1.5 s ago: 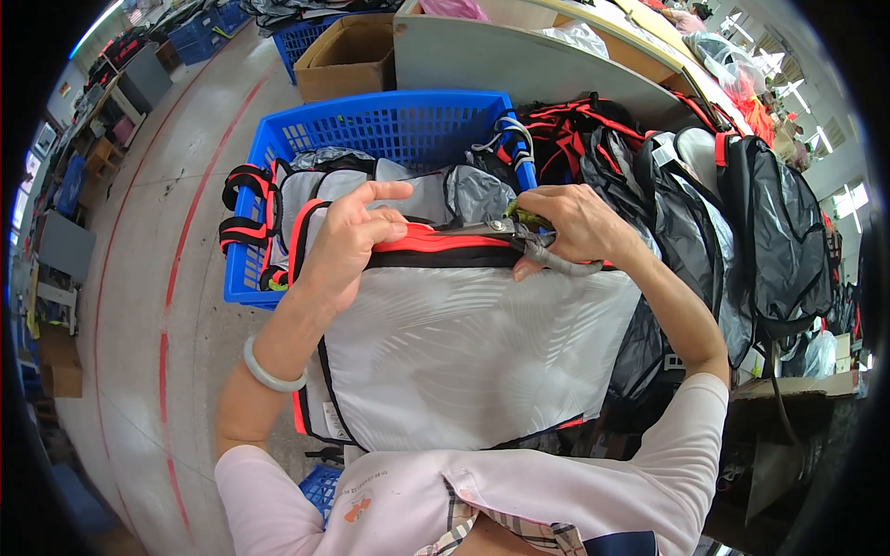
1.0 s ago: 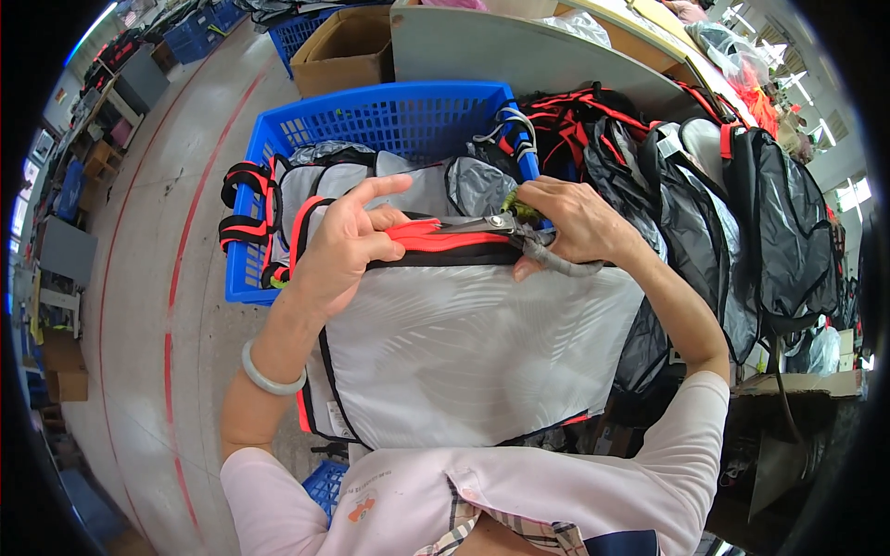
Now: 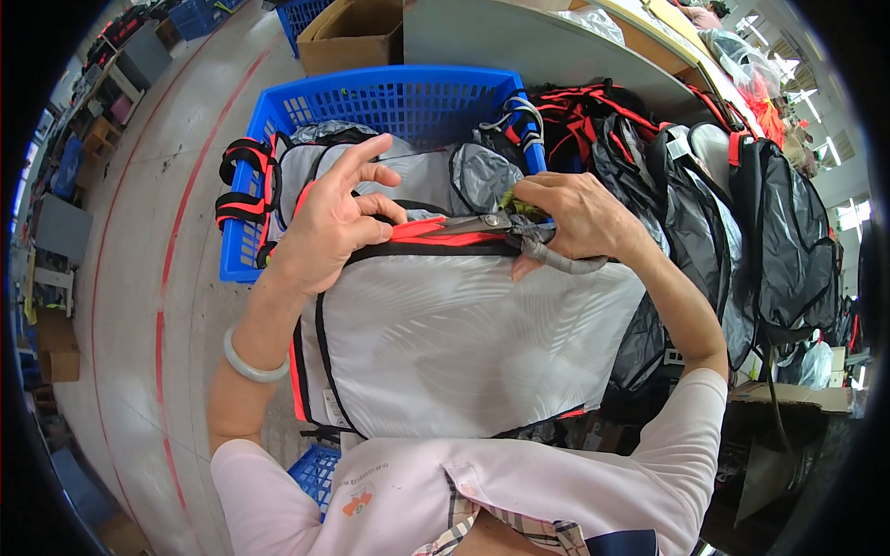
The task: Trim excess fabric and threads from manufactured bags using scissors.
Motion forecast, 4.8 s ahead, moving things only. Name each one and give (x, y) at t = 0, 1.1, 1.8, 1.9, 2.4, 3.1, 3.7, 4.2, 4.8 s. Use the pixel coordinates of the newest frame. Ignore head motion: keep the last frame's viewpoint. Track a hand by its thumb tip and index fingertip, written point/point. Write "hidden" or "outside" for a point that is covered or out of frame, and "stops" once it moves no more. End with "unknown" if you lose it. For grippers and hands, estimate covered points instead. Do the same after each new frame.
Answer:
large scissors with wrapped handles: (501, 224) (646, 280) (646, 250) (649, 265) (627, 305) (584, 319) (577, 294) (564, 298) (513, 295)
gray and black bag with red trim: (459, 331) (467, 311) (455, 284) (454, 290) (446, 314) (441, 295) (435, 283) (423, 286) (407, 286)
left hand: (391, 236)/(393, 145) (394, 209)/(388, 206) (442, 348)/(441, 331) (445, 342)/(440, 334) (402, 311)/(392, 317) (403, 301)/(397, 307) (423, 314)/(413, 303) (423, 322)/(411, 310) (425, 331)/(422, 283)
right hand: (519, 275)/(531, 209) (617, 284)/(634, 281) (592, 267)/(613, 264) (588, 287)/(611, 276) (591, 353)/(642, 297) (590, 361)/(620, 311) (579, 347)/(609, 283) (580, 337)/(595, 278) (533, 345)/(542, 275)

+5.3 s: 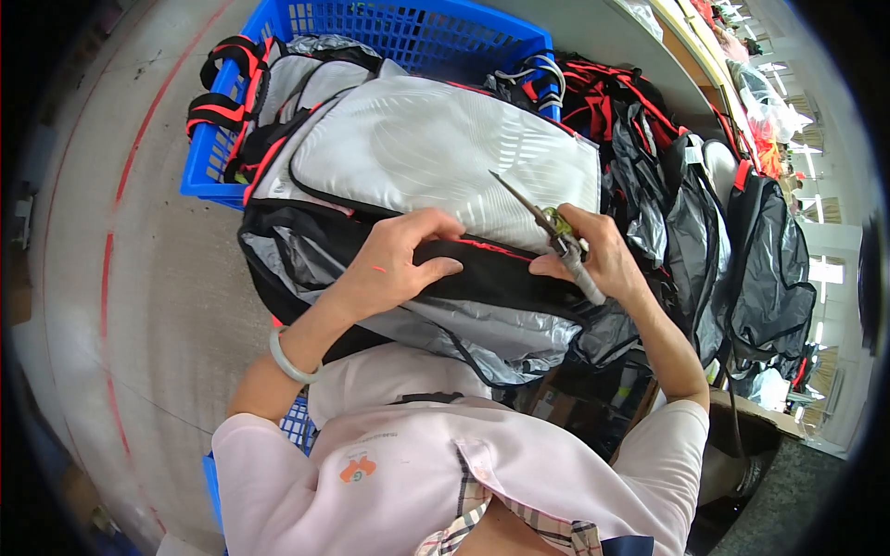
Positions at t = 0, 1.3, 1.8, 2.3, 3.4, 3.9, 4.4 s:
large scissors with wrapped handles: (551, 229) (450, 228) (433, 186) (492, 233) (472, 221) (440, 229) (427, 230)
gray and black bag with red trim: (428, 222) (407, 226) (423, 224) (434, 224) (426, 217) stops
left hand: (454, 266)/(450, 229) (404, 269)/(394, 241) (381, 256)/(365, 244) (387, 252)/(349, 256) (377, 259)/(353, 245) (371, 256)/(326, 207) (372, 256)/(288, 188)
right hand: (535, 275)/(561, 237) (430, 283)/(441, 239) (428, 230)/(443, 212) (503, 279)/(518, 215) (487, 270)/(498, 208) (462, 280)/(476, 214) (449, 280)/(462, 218)

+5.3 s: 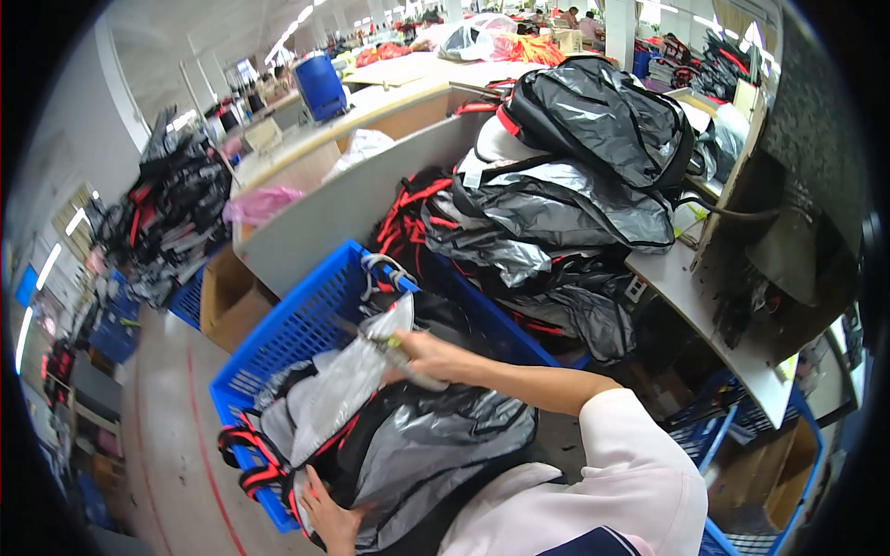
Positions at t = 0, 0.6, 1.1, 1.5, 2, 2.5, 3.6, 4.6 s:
large scissors with wrapped handles: (382, 343) (519, 172) (590, 88) (585, 60) (455, 112) (321, 199) (382, 254) (370, 452)
gray and black bag with red trim: (396, 424) (378, 33) (555, 144) (547, 136) (523, 189) (502, 211) (513, 198) (508, 195)
gray and black bag with red trim: hidden hidden (374, 379) (374, 379) (374, 379) (374, 379) (362, 376) (356, 465)
left hand: (376, 505)/(309, 468) (301, 1)/(263, 19) (431, 386)/(420, 369) (331, 482)/(318, 483) (413, 399)/(405, 412) (367, 422)/(357, 415) (286, 376)/(289, 375) (306, 552)/(253, 534)

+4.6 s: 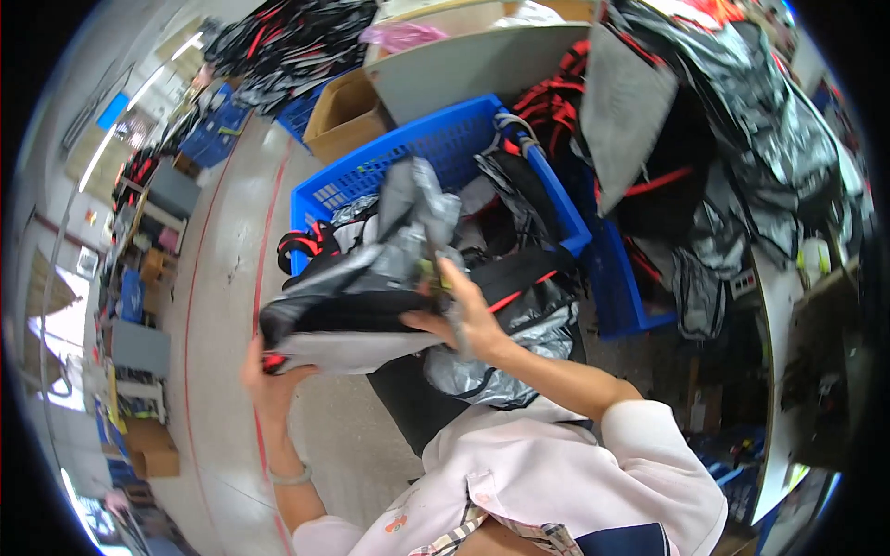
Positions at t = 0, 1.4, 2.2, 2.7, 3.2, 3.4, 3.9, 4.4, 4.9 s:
large scissors with wrapped handles: (437, 285) (509, 211) (403, 217) (365, 132) (317, 196) (316, 198) (303, 225) (371, 220) (354, 238)
gray and black bag with red trim: (410, 299) (402, 359) (412, 346) (366, 314) (390, 327) (392, 325) (386, 326) (389, 329) (384, 340)
left hand: (310, 372)/(267, 335) (330, 310)/(325, 327) (364, 261)/(351, 270) (280, 254)/(266, 248) (301, 263)/(291, 252) (293, 253)/(296, 256) (289, 251)/(298, 255) (284, 266)/(288, 259) (280, 275)/(271, 245)
right hand: (401, 322)/(419, 278) (484, 247)/(497, 220) (403, 259)/(407, 225) (354, 196)/(352, 165) (320, 243)/(322, 213) (318, 245)/(318, 217) (301, 242)/(306, 210) (388, 265)/(395, 202) (380, 289)/(386, 216)

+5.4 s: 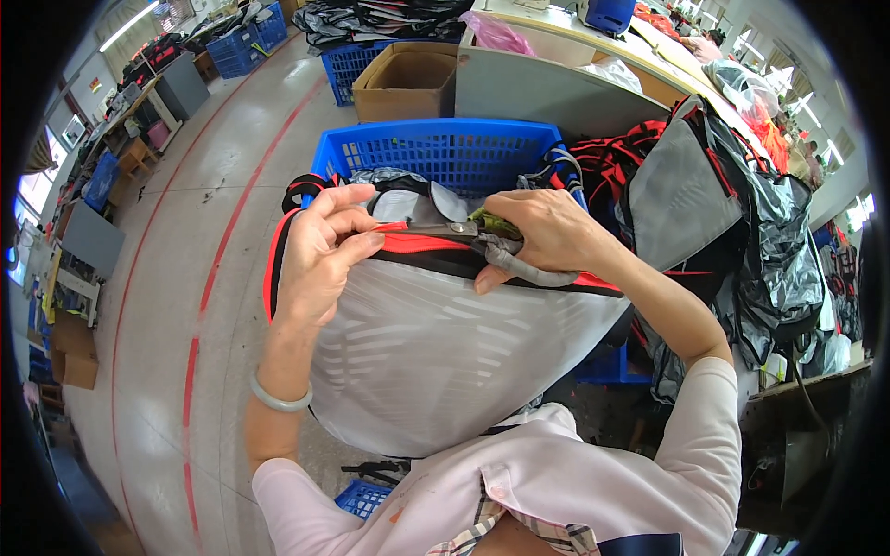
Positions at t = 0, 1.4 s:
large scissors with wrapped handles: (467, 231) (556, 285)
gray and black bag with red trim: (438, 336) (436, 307)
left hand: (377, 236)/(369, 192) (424, 340)/(409, 322)
right hand: (485, 294)/(510, 229) (524, 302)/(546, 297)

